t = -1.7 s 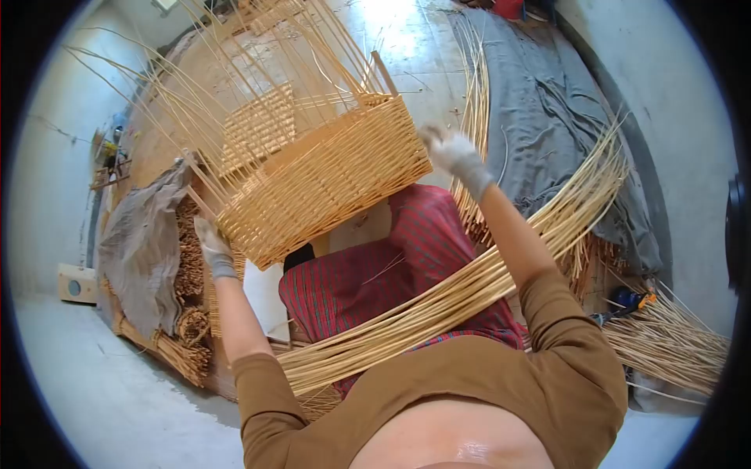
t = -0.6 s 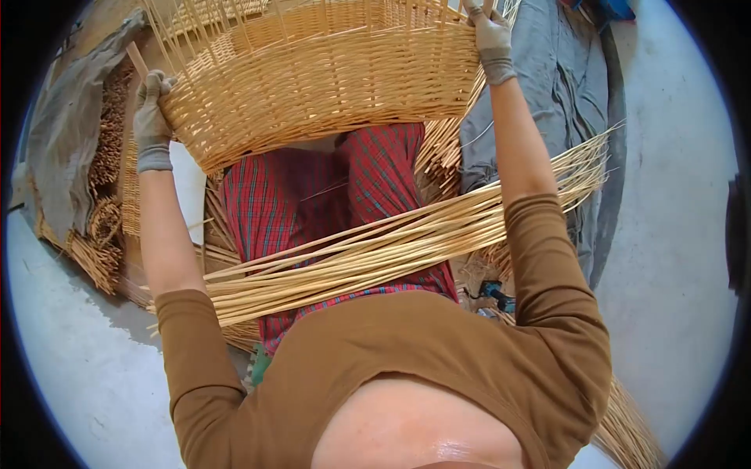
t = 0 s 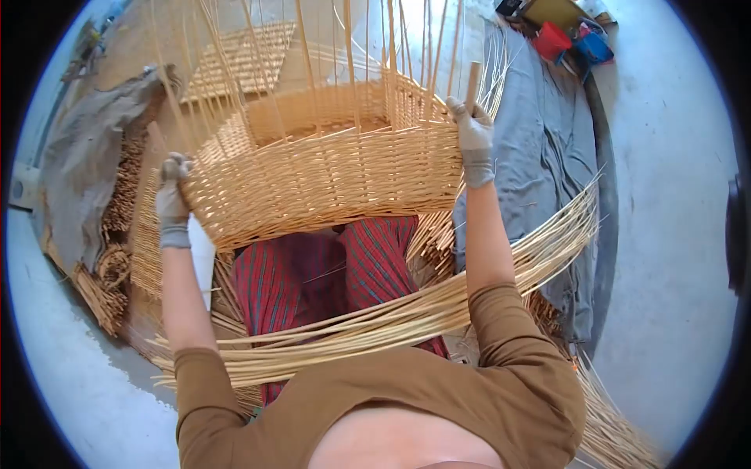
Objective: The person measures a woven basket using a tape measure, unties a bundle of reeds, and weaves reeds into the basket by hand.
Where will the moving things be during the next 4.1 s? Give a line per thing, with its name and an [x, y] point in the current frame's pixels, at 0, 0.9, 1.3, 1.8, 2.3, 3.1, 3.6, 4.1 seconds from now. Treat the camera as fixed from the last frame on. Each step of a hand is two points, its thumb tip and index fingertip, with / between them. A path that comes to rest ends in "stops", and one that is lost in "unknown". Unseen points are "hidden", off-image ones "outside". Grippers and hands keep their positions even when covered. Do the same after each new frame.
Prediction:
long pale reed: hidden [345, 341] [392, 261] [582, 237] [523, 168] [519, 139] [536, 148] [312, 211]
left hand: [168, 163]/[179, 157] [241, 287]/[244, 279] [239, 281]/[239, 275] [398, 234]/[399, 245] [370, 177]/[362, 138] [421, 151]/[414, 159] [449, 170]/[459, 120] [419, 151]/[397, 124]
right hand: [449, 100]/[450, 108] [337, 342]/[335, 331] [472, 260]/[477, 253] [499, 255]/[507, 235] [513, 158]/[516, 155] [479, 131]/[482, 121] [522, 146]/[509, 140] [471, 143]/[459, 121]

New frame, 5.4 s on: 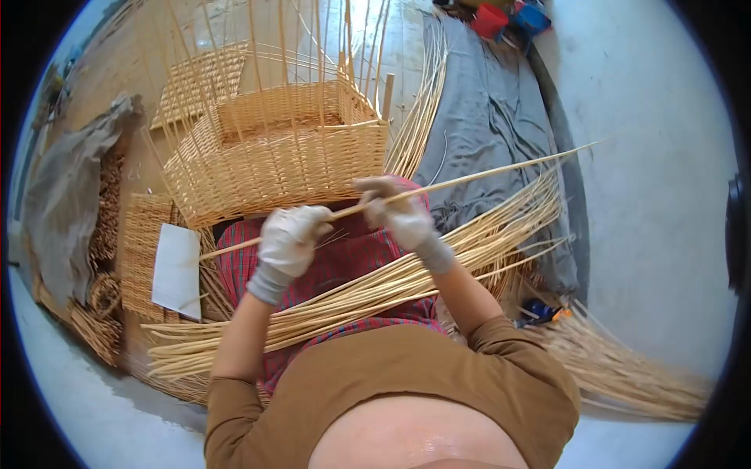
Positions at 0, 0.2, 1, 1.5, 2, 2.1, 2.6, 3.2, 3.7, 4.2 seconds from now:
long pale reed: [405, 195] [443, 122] [476, 112] [405, 58] [512, 125] stops
long pale reed: hidden hidden hidden hidden [407, 250] [380, 215] [440, 130] [443, 138] [329, 8] [474, 112]
left hand: [306, 219]/[310, 213] [255, 194]/[254, 186] [344, 126]/[338, 125] [339, 115]/[334, 129] [310, 190]/[312, 177] [283, 222]/[289, 215] [272, 152]/[267, 135] [314, 126]/[306, 128] [308, 112]/[307, 135] [329, 117]/[315, 129]
right hand: [384, 192]/[374, 181] [486, 126]/[482, 121] [414, 117]/[417, 117] [390, 63]/[408, 51] [343, 279]/[342, 274] [365, 227]/[364, 223] [421, 128]/[422, 124] [406, 129]/[411, 127] [328, 5]/[335, 6] [423, 113]/[399, 123]

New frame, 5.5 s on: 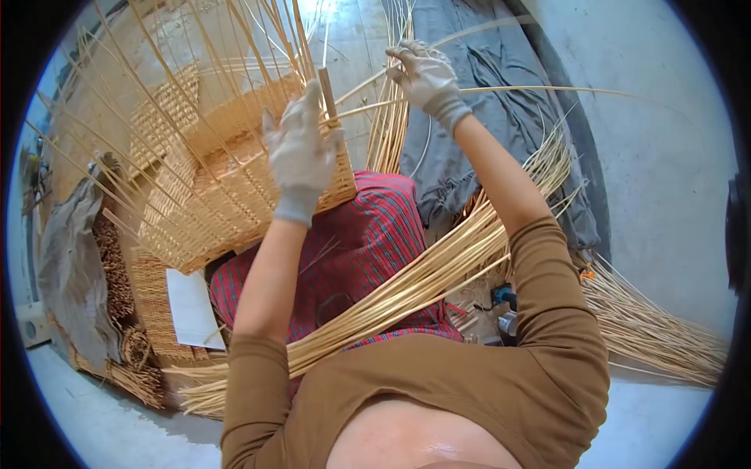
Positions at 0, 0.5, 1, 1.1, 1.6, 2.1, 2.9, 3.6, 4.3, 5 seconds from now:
woven wicker basket: [246, 176] [246, 176] [246, 176] [246, 176] [249, 171] [264, 191] [270, 200] [261, 206] stops
long pale reed: [428, 47] [507, 76] [202, 192] [187, 176] hidden hidden hidden hidden hidden hidden
long pale reed: hidden hidden hidden hidden hidden hidden hidden [286, 371] [323, 302] [379, 172]
left hand: [325, 129]/[302, 86] [327, 135]/[322, 87] [217, 152]/[226, 148] [213, 131]/[224, 136] [177, 123]/[142, 120] [152, 273]/[163, 264] [242, 235]/[235, 206] [265, 359]/[264, 357] [241, 261]/[223, 251] [242, 216]/[252, 218]
right hand: [386, 70]/[387, 52] [410, 118]/[416, 111] [313, 118]/[332, 92] [305, 131]/[333, 104] [322, 96]/[334, 94] [321, 108]/[351, 102] [281, 187]/[321, 163] [303, 382]/[299, 374] [351, 193]/[355, 183] [354, 158]/[358, 152]

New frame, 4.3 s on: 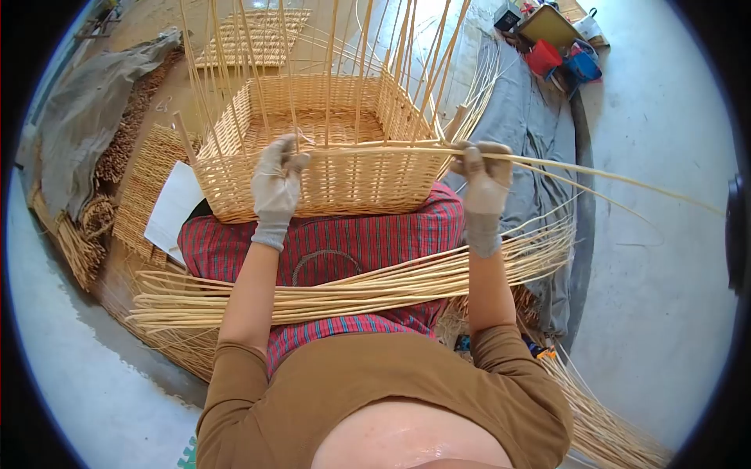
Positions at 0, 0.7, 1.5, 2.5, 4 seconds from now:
long pale reed: [505, 157] [513, 134] [530, 128] [572, 144] [583, 127]
left hand: [310, 165]/[302, 145] [333, 132]/[332, 142] [357, 126]/[335, 132] [414, 109]/[384, 88] [278, 163]/[262, 132]
right hand: [466, 150]/[471, 146] [448, 143]/[453, 141] [438, 130]/[432, 127] [489, 131]/[492, 129] [437, 143]/[440, 138]

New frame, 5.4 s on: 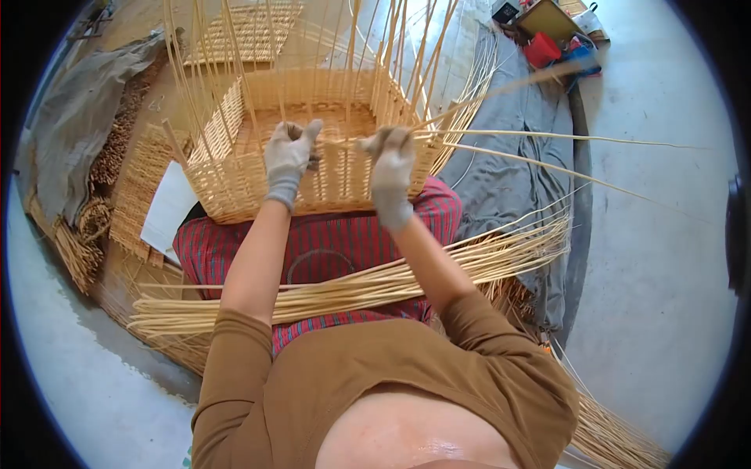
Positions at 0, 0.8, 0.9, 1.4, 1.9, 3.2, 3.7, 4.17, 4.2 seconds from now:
long pale reed: [481, 96] [531, 97] [553, 108] [567, 149] [479, 99] hidden hidden hidden hidden
long pale reed: hidden hidden hidden hidden hidden [400, 139] [433, 157] [479, 118] [474, 103]
left hand: [317, 124]/[306, 134] [365, 124]/[355, 139] [372, 120]/[357, 126] [377, 101]/[357, 113] [401, 157]/[414, 117] [241, 183]/[234, 163] [232, 173]/[226, 138] [278, 138]/[277, 142] [279, 138]/[278, 143]
right hand: [394, 131]/[379, 132] [437, 116]/[441, 98] [439, 151]/[434, 139] [490, 147]/[472, 139] [460, 89]/[466, 93] [363, 140]/[366, 132] [391, 147]/[398, 146] [371, 125]/[381, 120] [361, 113]/[371, 106]

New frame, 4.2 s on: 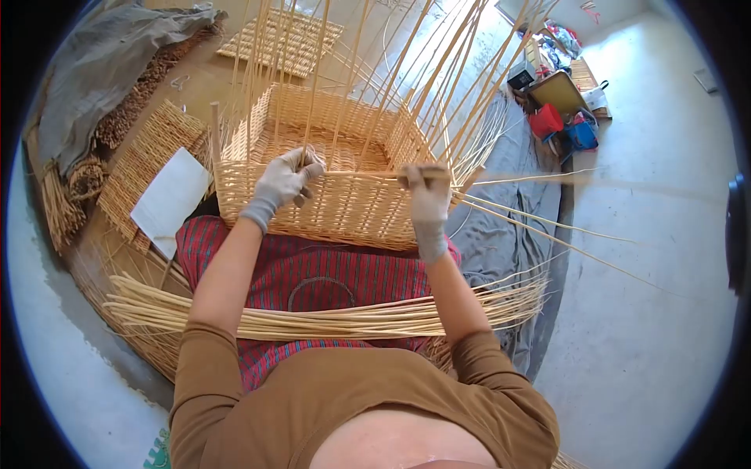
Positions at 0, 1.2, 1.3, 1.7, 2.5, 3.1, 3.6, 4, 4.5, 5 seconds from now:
long pale reed: [505, 178] [436, 118] [412, 94] [519, 187] [504, 156] hidden hidden hidden hidden hidden
long pale reed: hidden hidden hidden hidden hidden [295, 311] [309, 257] [347, 265] [257, 294] [292, 292]
long pale reed: hidden hidden hidden hidden hidden hidden hidden hidden [279, 310] [455, 268]
left hand: [323, 163]/[317, 166] [373, 165]/[367, 174] [373, 159]/[366, 173] [393, 158]/[369, 145] [425, 172]/[409, 186] [274, 265]/[274, 256] [254, 247]/[255, 239] [204, 244]/[212, 231] [160, 266]/[158, 256] [263, 226]/[262, 215]
right hand: [407, 162]/[417, 159] [423, 143]/[437, 128] [409, 108]/[413, 88] [458, 192]/[459, 183] [482, 158]/[496, 148] [302, 305]/[304, 301] [320, 258]/[317, 232] [301, 297]/[299, 280] [290, 312]/[293, 309] [346, 249]/[352, 236]

